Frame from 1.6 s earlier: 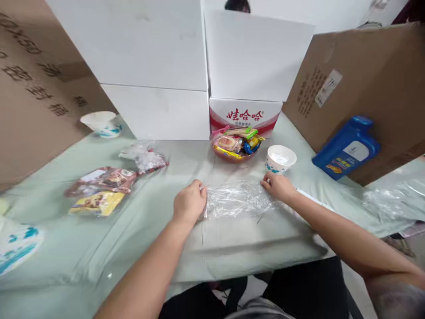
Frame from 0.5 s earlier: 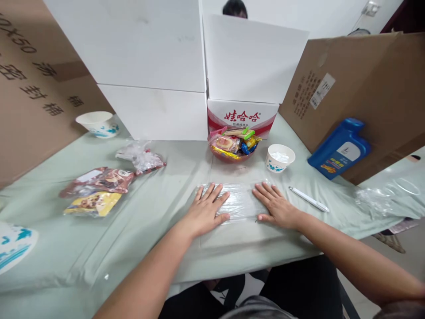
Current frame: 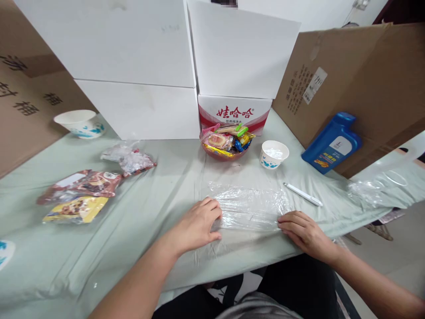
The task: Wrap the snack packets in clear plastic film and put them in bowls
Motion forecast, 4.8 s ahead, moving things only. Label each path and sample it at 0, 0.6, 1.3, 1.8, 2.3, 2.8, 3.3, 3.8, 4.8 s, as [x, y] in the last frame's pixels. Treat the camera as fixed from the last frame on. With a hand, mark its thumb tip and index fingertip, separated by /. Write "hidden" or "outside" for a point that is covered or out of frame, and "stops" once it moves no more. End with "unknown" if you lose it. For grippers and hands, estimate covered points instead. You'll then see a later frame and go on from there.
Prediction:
clear plastic film sheet: [247, 207] [247, 211] [243, 207] [252, 215] [253, 215] [248, 215] [245, 213] [243, 203] [236, 196]
left hand: [221, 235]/[219, 226] [208, 208]/[210, 211] [207, 194]/[202, 195] [232, 216]/[231, 214] [245, 258]/[253, 235] [243, 258]/[255, 233] [239, 247]/[246, 227] [235, 214]/[232, 214] [229, 214]/[231, 214]
right hand: [286, 231]/[277, 228] [288, 211]/[281, 209] [277, 201]/[277, 199] [288, 237]/[276, 231] [265, 214]/[258, 211] [235, 198]/[233, 192] [235, 194]/[238, 193] [240, 183]/[243, 180] [244, 228]/[238, 210]

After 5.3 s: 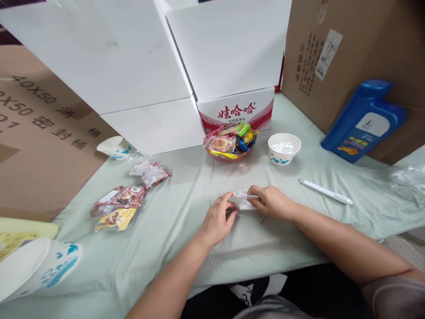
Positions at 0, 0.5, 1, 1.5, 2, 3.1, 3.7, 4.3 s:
clear plastic film sheet: [242, 201] [247, 201] [241, 202] [280, 151] [280, 151] [286, 147] stops
clear plastic film sheet: [154, 174] [154, 174] [154, 174] [154, 174] [154, 174] [233, 185] [246, 204] [251, 201]
red-brown snack packets: [157, 175] [157, 175] [157, 175] [157, 175] [157, 175] [233, 188] [247, 208] [252, 204]
left hand: [234, 211]/[235, 194] [236, 210]/[244, 205] [236, 211]/[241, 211] [235, 214]/[240, 212] [209, 196]/[212, 190] [223, 196]/[234, 186] [235, 209]/[239, 201] [240, 208]/[240, 200]
right hand: [250, 199]/[248, 196] [249, 194]/[247, 190] [244, 208]/[238, 200] [280, 150]/[276, 150] [280, 147]/[277, 145] [304, 192]/[300, 185] [261, 200]/[243, 199] [259, 208]/[255, 187]

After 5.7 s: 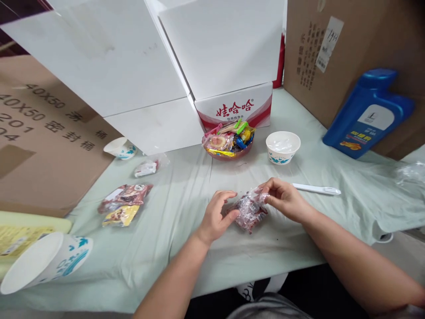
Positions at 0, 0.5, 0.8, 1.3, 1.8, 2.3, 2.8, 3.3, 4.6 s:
clear plastic film sheet: [250, 209] [241, 185] [246, 203] [238, 206] [239, 198] [243, 196] [246, 213] [245, 217] [247, 218]
red-brown snack packets: [250, 213] [238, 187] [248, 202] [248, 202] [248, 202] [248, 202] [248, 202] [244, 199] [225, 133]
left hand: [240, 211]/[238, 197] [208, 191]/[204, 193] [202, 194]/[199, 189] [225, 199]/[226, 200] [197, 184]/[193, 183] [235, 208]/[236, 205] [253, 281]/[255, 277] [239, 227]/[231, 215] [233, 238]/[230, 217]
right hand: [260, 195]/[265, 193] [280, 175]/[283, 174] [281, 174]/[278, 169] [266, 186]/[260, 183] [282, 171]/[278, 168] [259, 194]/[252, 186] [276, 246]/[271, 233] [250, 210]/[239, 194] [226, 129]/[225, 128]

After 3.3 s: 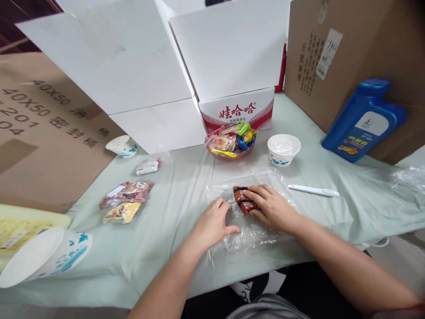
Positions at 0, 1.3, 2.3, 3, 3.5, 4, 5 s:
clear plastic film sheet: [247, 215] [256, 214] [247, 224] [247, 215] [248, 216] [248, 207] [231, 197]
red-brown snack packets: [245, 198] [229, 134] [232, 136] stops
left hand: [239, 227]/[231, 214] [234, 237]/[230, 216] [242, 232]/[238, 198] [237, 230]/[228, 193] [236, 286]/[238, 248] [219, 229]/[215, 228] [200, 197]/[200, 190]
right hand: [250, 209]/[240, 193] [229, 130]/[228, 130] [247, 214]/[250, 192] [272, 210]/[271, 186] [297, 230]/[292, 234] [301, 208]/[302, 209] [255, 176]/[254, 176]

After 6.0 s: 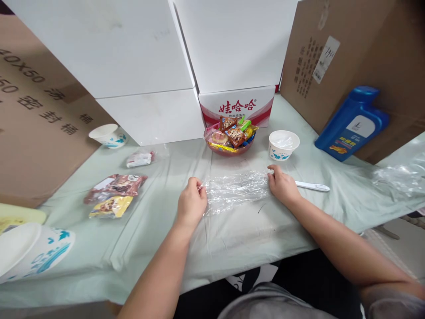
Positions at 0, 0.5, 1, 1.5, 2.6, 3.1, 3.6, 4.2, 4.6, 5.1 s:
clear plastic film sheet: [236, 191] [240, 189] [241, 189] [240, 189] [245, 189] [247, 185] [245, 184] [246, 183] [247, 186] [245, 189]
left hand: [202, 189]/[202, 185] [201, 192]/[209, 193] [201, 190]/[208, 181] [203, 191]/[210, 180] [234, 207]/[232, 187] stops
right hand: [269, 174]/[268, 168] [272, 174]/[272, 170] [277, 179]/[266, 169] [274, 180]/[264, 170] [267, 201]/[266, 192] [277, 197]/[278, 190] [278, 183]/[275, 185] [284, 190]/[270, 176] [281, 186]/[272, 182] [287, 191]/[278, 187]

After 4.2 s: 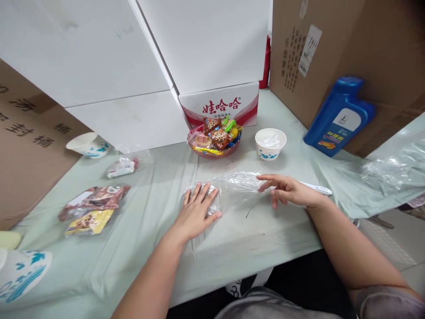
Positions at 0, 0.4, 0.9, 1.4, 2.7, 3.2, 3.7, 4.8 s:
clear plastic film sheet: [231, 188] [232, 191] [233, 193] [232, 193] [224, 196] [230, 193] stops
right hand: [269, 193]/[256, 178] [267, 189]/[260, 184] [275, 193]/[266, 188] [275, 187]/[269, 195] [263, 189]/[257, 182] [261, 210]/[258, 205] [270, 186]/[268, 190] [266, 181]/[269, 179]

